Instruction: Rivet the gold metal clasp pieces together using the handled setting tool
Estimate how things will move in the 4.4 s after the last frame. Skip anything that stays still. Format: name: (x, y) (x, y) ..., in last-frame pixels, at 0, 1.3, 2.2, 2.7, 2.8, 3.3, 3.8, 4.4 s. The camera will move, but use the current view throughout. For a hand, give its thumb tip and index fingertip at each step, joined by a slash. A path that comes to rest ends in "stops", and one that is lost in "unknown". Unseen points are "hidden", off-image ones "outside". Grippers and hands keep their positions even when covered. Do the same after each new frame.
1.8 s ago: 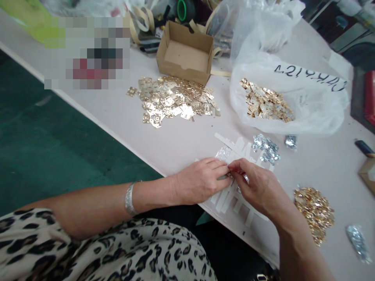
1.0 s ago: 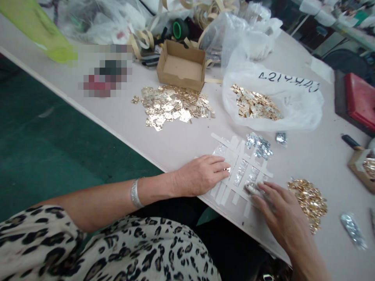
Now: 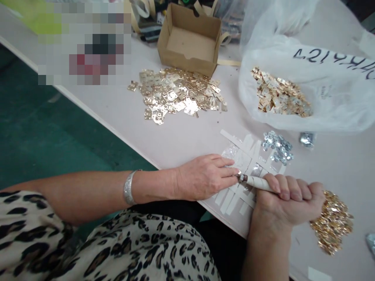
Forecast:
white-handled setting tool: (273, 187) hidden outside (315, 225) (304, 216) (285, 201) (282, 204) (318, 240)
square gold clasp plate: (237, 176) (234, 173) (240, 177) (244, 180) (244, 181) (241, 179) (239, 177) (244, 181)
left hand: (229, 184)/(234, 181) (228, 186)/(230, 184) (243, 181)/(240, 179) (237, 197)/(238, 191) (235, 193)/(240, 187) (231, 191)/(239, 188) (231, 192)/(231, 187) (237, 184)/(243, 175)

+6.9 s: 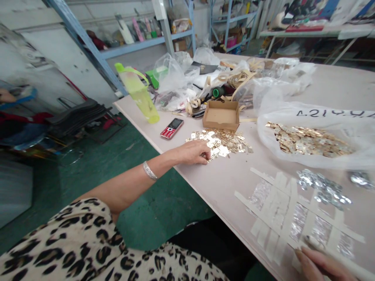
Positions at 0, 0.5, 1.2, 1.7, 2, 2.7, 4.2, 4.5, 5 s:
white-handled setting tool: (346, 261) (346, 261) (346, 261) (346, 261) (346, 261) (346, 261) hidden hidden outside
square gold clasp plate: (209, 158) (209, 157) (270, 212) (273, 211) (274, 214) hidden (276, 214) (277, 214) (281, 216)
left hand: (206, 162)/(207, 160) (206, 160)/(206, 161) (267, 214)/(274, 210) (271, 215)/(276, 212) (272, 219)/(279, 216) (286, 216)/(287, 220) (273, 227)/(277, 224) stops

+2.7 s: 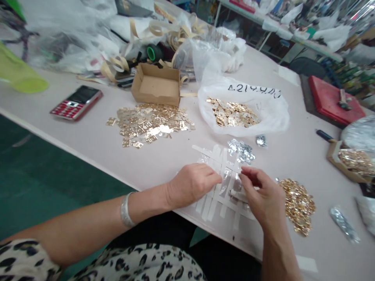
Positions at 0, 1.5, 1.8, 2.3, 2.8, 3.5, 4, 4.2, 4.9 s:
white-handled setting tool: (246, 198) hidden hidden (262, 195) (248, 195) (237, 186) (236, 191) (227, 188) (219, 185)
left hand: (216, 182)/(217, 185) (207, 194)/(211, 190) (207, 193)/(211, 189) (207, 193)/(213, 189) (206, 194)/(213, 189) (205, 194)/(210, 191) (205, 194)/(210, 191) (205, 194)/(209, 192) (208, 190)/(207, 190)
right hand: (241, 177)/(241, 170) (217, 181)/(213, 178) (221, 180)/(220, 176) (262, 199)/(263, 188) (281, 185)/(276, 205) (266, 183)/(265, 202) (268, 191)/(264, 210) (254, 184)/(255, 207) (241, 175)/(244, 199)

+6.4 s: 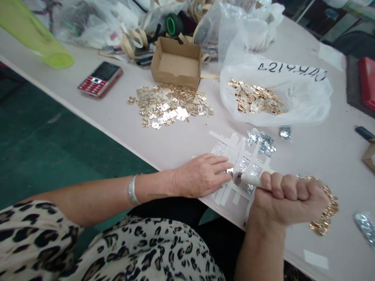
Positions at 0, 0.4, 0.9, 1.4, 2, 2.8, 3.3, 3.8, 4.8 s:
white-handled setting tool: (273, 185) (264, 179) (261, 173) (264, 187) (267, 200) stops
square gold clasp plate: hidden hidden hidden hidden hidden hidden hidden (172, 123) (218, 169)
left hand: (224, 186)/(230, 180) (223, 183)/(228, 179) (222, 183)/(226, 181) (221, 180)/(218, 178) (231, 174)/(231, 170) (257, 87)/(267, 81) (163, 120)/(164, 119) (170, 124)/(171, 125) (213, 170)/(224, 170)
right hand: (302, 183)/(300, 202) (288, 176)/(289, 189) (279, 166)/(281, 187) unknown

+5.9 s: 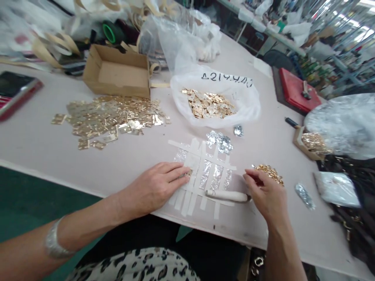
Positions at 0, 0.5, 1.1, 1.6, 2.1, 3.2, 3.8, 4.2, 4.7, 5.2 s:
white-handled setting tool: (229, 196) (229, 196) (229, 196) (229, 196) (229, 196) (229, 196) (230, 196) (258, 184) (226, 175) (225, 173)
small silver washer: hidden hidden hidden (209, 140) (216, 143) (188, 169) hidden hidden hidden hidden
right hand: (245, 175)/(245, 171) (216, 149)/(213, 141) (213, 145)/(209, 139) (211, 142)/(208, 138) (217, 147)/(215, 140) (186, 171)/(190, 166) (217, 201)/(215, 188) (270, 187)/(263, 170) (238, 164)/(238, 183) (228, 161)/(228, 179)

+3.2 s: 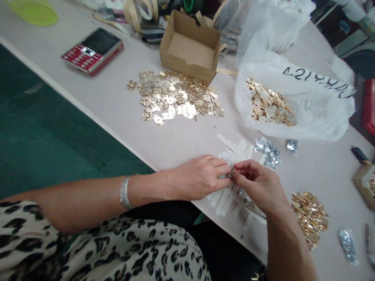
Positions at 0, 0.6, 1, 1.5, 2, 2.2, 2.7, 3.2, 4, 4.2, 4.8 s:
white-handled setting tool: (253, 207) (263, 213) (315, 219) (267, 191) (273, 191) (269, 189) (267, 188) (302, 230) (265, 193) (259, 190) (263, 190)
square gold clasp plate: (229, 175) (232, 175) (232, 175) (232, 175) (230, 175) (230, 173) (230, 172) (230, 175) (229, 181) stops
left hand: (223, 185)/(227, 182) (222, 183)/(229, 180) (221, 183)/(229, 181) (223, 184)/(226, 181) (224, 184)/(224, 182) (225, 184)/(223, 182) (224, 185)/(221, 182) (233, 173)/(237, 178) (219, 199)/(227, 190) stops
right hand: (231, 173)/(234, 168) (255, 215)/(255, 201) (355, 240)/(349, 215) (306, 192)/(293, 210) (304, 187)/(290, 204) (269, 177)/(271, 200) (270, 175)/(272, 202) (324, 229)/(321, 257) (305, 198)/(296, 214) (296, 190)/(287, 204) (294, 187)/(287, 203)

